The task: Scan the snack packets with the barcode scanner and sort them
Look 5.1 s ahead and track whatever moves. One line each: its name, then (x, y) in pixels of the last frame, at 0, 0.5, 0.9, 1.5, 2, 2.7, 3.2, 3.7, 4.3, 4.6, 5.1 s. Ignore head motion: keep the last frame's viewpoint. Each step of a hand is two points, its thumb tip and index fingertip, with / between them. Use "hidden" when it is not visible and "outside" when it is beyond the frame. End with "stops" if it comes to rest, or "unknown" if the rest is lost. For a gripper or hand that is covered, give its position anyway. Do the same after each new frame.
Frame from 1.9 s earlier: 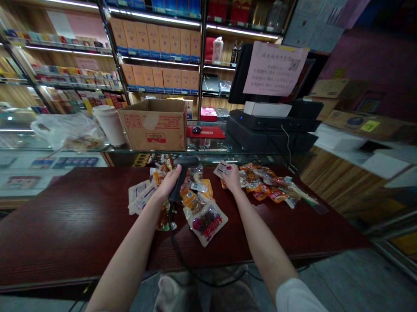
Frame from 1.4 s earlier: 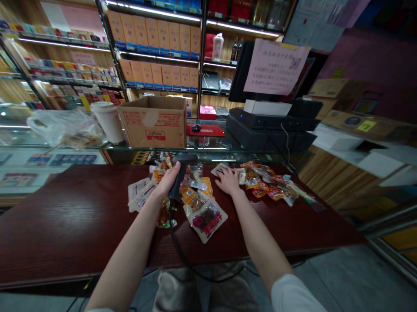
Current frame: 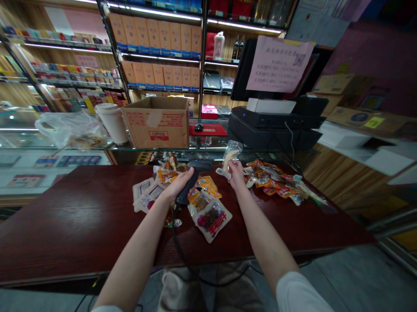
black corded barcode scanner: (191, 179) (196, 182) (191, 178) (177, 173) (177, 172) (190, 174) (191, 177) (168, 172) (167, 172) (170, 172) (181, 174)
clear packet with pale snack: (230, 158) (227, 158) (236, 166) (239, 170) stops
orange snack packet: (208, 185) (208, 185) (208, 185) (208, 185) (212, 185) (219, 165) (218, 166) (253, 168) stops
large white and purple snack pouch: (212, 218) (212, 218) (212, 218) (212, 218) (212, 218) (212, 218) (212, 218) (212, 218) (214, 212) (217, 190) (211, 189)
left hand: (195, 167)/(200, 179) (201, 171)/(203, 184) (194, 166)/(198, 178) (177, 159)/(185, 171) (177, 159)/(184, 169) (191, 164)/(194, 177) (193, 165)/(194, 178) (169, 156)/(173, 168) (168, 156)/(175, 168) (172, 156)/(176, 167) (183, 161)/(184, 174)
right hand: (229, 160)/(233, 163) (226, 161)/(229, 163) (235, 165)/(240, 159) (231, 174)/(233, 168) (206, 186)/(214, 184) (214, 172)/(218, 164) (214, 172)/(219, 157) (253, 166)/(262, 159) (208, 203)/(210, 187) (211, 178)/(215, 173) (204, 189)/(212, 179)

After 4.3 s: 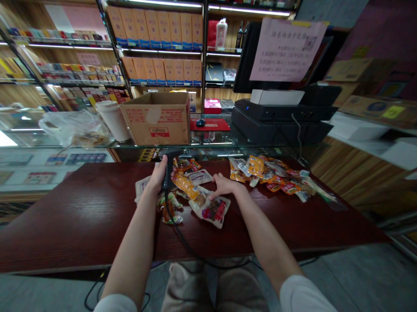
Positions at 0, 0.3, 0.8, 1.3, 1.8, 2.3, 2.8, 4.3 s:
black corded barcode scanner: (167, 169) (170, 169) (181, 171) (181, 171) (182, 170) (185, 171) (186, 171) (177, 169)
large white and purple snack pouch: (215, 208) (218, 186) (212, 186) (216, 172) (222, 156) (222, 159) (220, 161) (257, 163)
left hand: (167, 153)/(175, 165) (171, 153)/(176, 164) (183, 158)/(185, 171) (183, 157)/(187, 170) (183, 156)/(188, 170) (185, 158)/(195, 171) (186, 157)/(195, 169) (175, 156)/(185, 168)
right hand: (209, 199)/(211, 183) (213, 174)/(216, 169) (205, 186)/(214, 175) unknown

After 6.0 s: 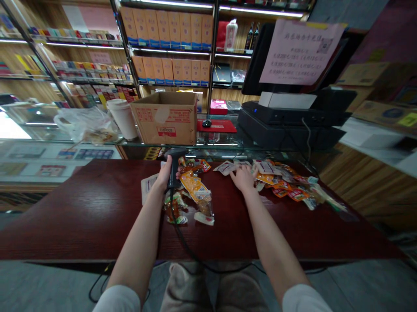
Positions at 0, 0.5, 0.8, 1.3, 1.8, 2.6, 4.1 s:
black corded barcode scanner: (182, 170) (176, 170) (173, 170) (174, 170) (171, 170) (180, 172) (168, 170)
long red-orange snack packet: (203, 166) (207, 167) (210, 169) (202, 169) (194, 159) (221, 166) (240, 170)
right hand: (233, 170)/(234, 170) (216, 174)/(216, 171) (225, 174)/(226, 170) (208, 176)/(208, 166) (197, 169)/(203, 164) (225, 172)/(215, 168) (222, 178)/(224, 172)

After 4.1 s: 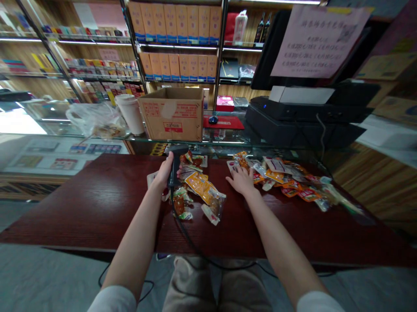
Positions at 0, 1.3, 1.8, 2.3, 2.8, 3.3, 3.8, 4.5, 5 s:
black corded barcode scanner: (174, 165) (178, 165) (181, 166) (183, 167) (189, 169) (195, 173) (204, 165) (197, 165) (191, 164)
clear packet with brown snack and white end: (213, 208) (214, 174) (215, 172) (219, 169) (221, 163) (228, 161) (235, 168) (234, 173) (234, 173)
orange snack packet: (204, 189) (204, 189) (204, 189) (204, 189) (204, 189) (204, 189) (204, 189) (209, 173) (205, 177)
left hand: (171, 151)/(182, 163) (178, 151)/(186, 164) (180, 152)/(189, 161) (183, 153)/(191, 162) (190, 156)/(198, 166) (198, 160)/(204, 171) (206, 153)/(207, 165) unknown
right hand: (228, 175)/(230, 169) (212, 178)/(216, 166) (210, 176)/(224, 167) (216, 177)/(220, 171) (217, 171)/(223, 170) (226, 169)/(228, 165) (238, 169)/(239, 159) (207, 179)/(213, 174) (205, 176)/(207, 177)

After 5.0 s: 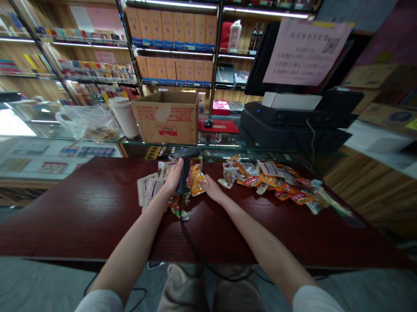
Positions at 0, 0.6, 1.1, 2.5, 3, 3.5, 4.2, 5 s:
black corded barcode scanner: (185, 168) (186, 171) (196, 179) hidden hidden (169, 169) (196, 181) (174, 169)
orange snack packet: (198, 181) (222, 162) (227, 162) (222, 169) stops
clear green-edged packet with brown snack: (189, 164) (189, 164) (189, 164) (185, 158) (195, 160) (228, 166) (228, 169) (233, 164)
left hand: (183, 156)/(193, 166) (185, 157)/(195, 168) (198, 165)/(202, 179) unknown
right hand: (199, 179)/(202, 181) (220, 168)/(225, 160) (234, 160)/(228, 158) (193, 165)/(197, 158) (205, 169)/(207, 159) (229, 166)/(227, 157) (229, 159)/(221, 158) (222, 167)/(222, 159)

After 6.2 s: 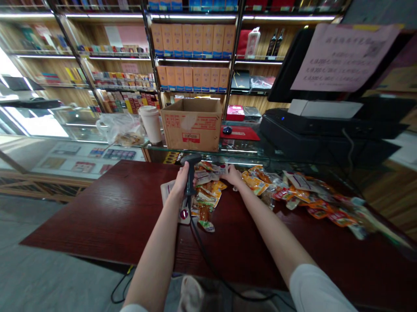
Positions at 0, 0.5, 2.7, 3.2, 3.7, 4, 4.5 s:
black corded barcode scanner: (190, 173) (203, 178) (187, 173) (196, 177) (208, 178) stops
white snack pouch with purple print: (220, 170) (235, 168) (258, 179) stops
small clear packet with reddish snack: (205, 166) (205, 166) (210, 169) (232, 170) (242, 166) (238, 166) (238, 166)
left hand: (188, 159)/(194, 170) (201, 163)/(208, 176) (183, 159)/(194, 169) (194, 160)/(202, 173) (208, 167)/(211, 181) stops
right hand: (220, 176)/(226, 171) (237, 173)/(243, 171) (213, 170)/(216, 170) (240, 166)/(243, 171) (239, 171)/(245, 174) (236, 174)/(239, 178) (237, 174)/(241, 177)

